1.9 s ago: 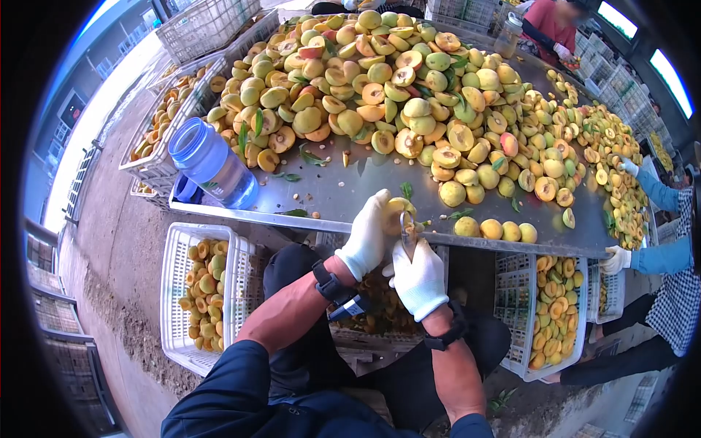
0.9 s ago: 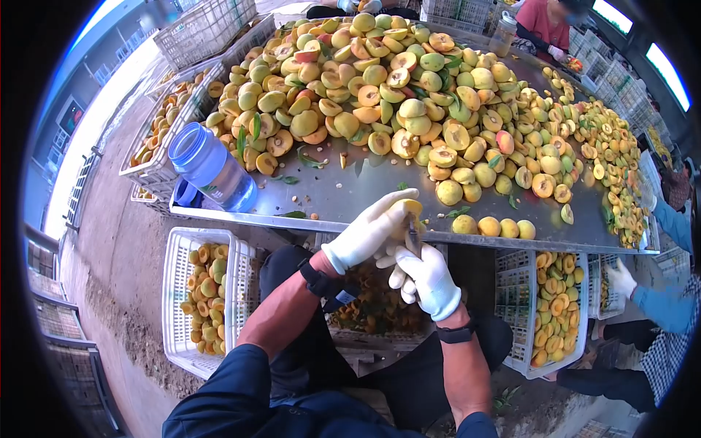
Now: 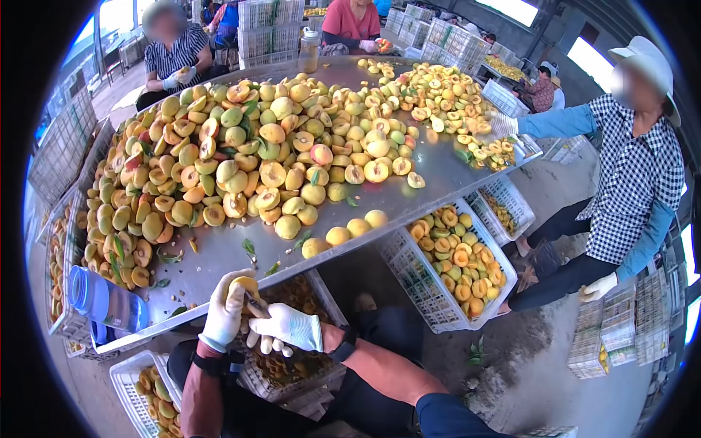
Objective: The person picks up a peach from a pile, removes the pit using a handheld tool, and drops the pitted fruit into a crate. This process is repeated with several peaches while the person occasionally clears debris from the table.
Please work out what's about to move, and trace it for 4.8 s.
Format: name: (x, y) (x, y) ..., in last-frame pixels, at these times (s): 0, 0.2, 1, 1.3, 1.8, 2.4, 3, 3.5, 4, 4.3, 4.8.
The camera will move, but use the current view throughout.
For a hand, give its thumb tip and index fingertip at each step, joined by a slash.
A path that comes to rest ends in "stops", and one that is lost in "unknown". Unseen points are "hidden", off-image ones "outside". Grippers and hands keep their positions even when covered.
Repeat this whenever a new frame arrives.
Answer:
wooden-handled pitting tool: (256, 306) (257, 302) (257, 318) (259, 315) (258, 322) (281, 340) (273, 339) (260, 348) (260, 339) (257, 322) (258, 264)
yellow peach half: (243, 291) (246, 287) (251, 297) (255, 297) (244, 305) (204, 320) hidden hidden hidden hidden hidden
yellow peach half: hidden hidden hidden hidden hidden hidden hidden hidden (197, 227) (211, 242) (212, 287)
left hand: (241, 286)/(250, 274) (236, 279)/(248, 262) (248, 297)/(256, 286) (241, 287)/(263, 288) (235, 304)/(256, 288) (217, 330)/(204, 301) (148, 403)/(135, 396) (183, 236)/(175, 212) (203, 242)/(193, 227) (220, 251)/(213, 242) (190, 267)/(217, 260)
right hand: (249, 322)/(250, 334) (250, 318)/(248, 327) (257, 336)/(261, 351) (259, 331)/(253, 339) (261, 339)/(266, 356) (289, 346)/(292, 344) (285, 346)/(286, 342) (274, 350)/(274, 347) (277, 339)/(277, 338) (267, 328)/(271, 325) (243, 278)/(247, 283)

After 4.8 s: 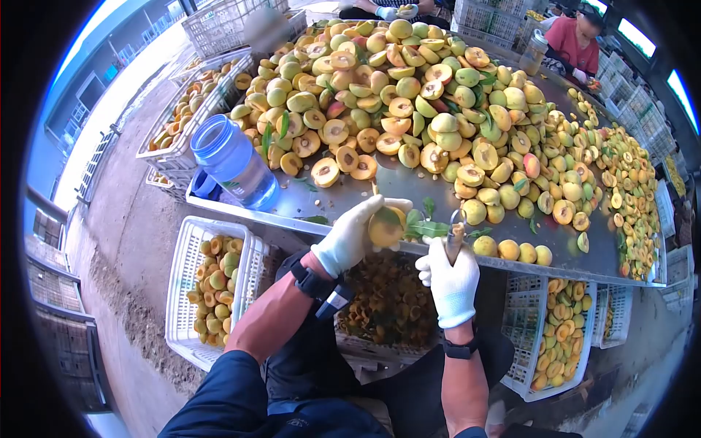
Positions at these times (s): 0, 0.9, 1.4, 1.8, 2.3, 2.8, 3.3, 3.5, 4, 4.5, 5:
wooden-handled pitting tool: (455, 238) (420, 267) (413, 266) (404, 267) (419, 254) (411, 272) (409, 282) (411, 277) (416, 283) (404, 295) (403, 296)
yellow peach half: (387, 227) (381, 232) (397, 245) (392, 249) (414, 235) (407, 246) (408, 259) (410, 257) (418, 257) (411, 267) (322, 277)
left hand: (378, 195)/(407, 204) (375, 194)/(408, 229) (403, 220)/(423, 238) (402, 226)/(417, 240) (409, 218)/(426, 217) (410, 253)/(410, 209) (413, 253)/(426, 238) (411, 248)/(433, 230) (425, 270)/(433, 229) (410, 248)/(434, 250) (334, 294)/(339, 254)
right hand: (432, 241)/(428, 246) (407, 276)/(408, 275) (400, 273)/(404, 277) (391, 276)/(398, 285) (410, 265)/(394, 275) (403, 289)/(382, 307) (416, 289)/(403, 320) (421, 282)/(396, 292) (421, 286)/(398, 320) (408, 304)/(384, 301) (403, 307)/(408, 305)

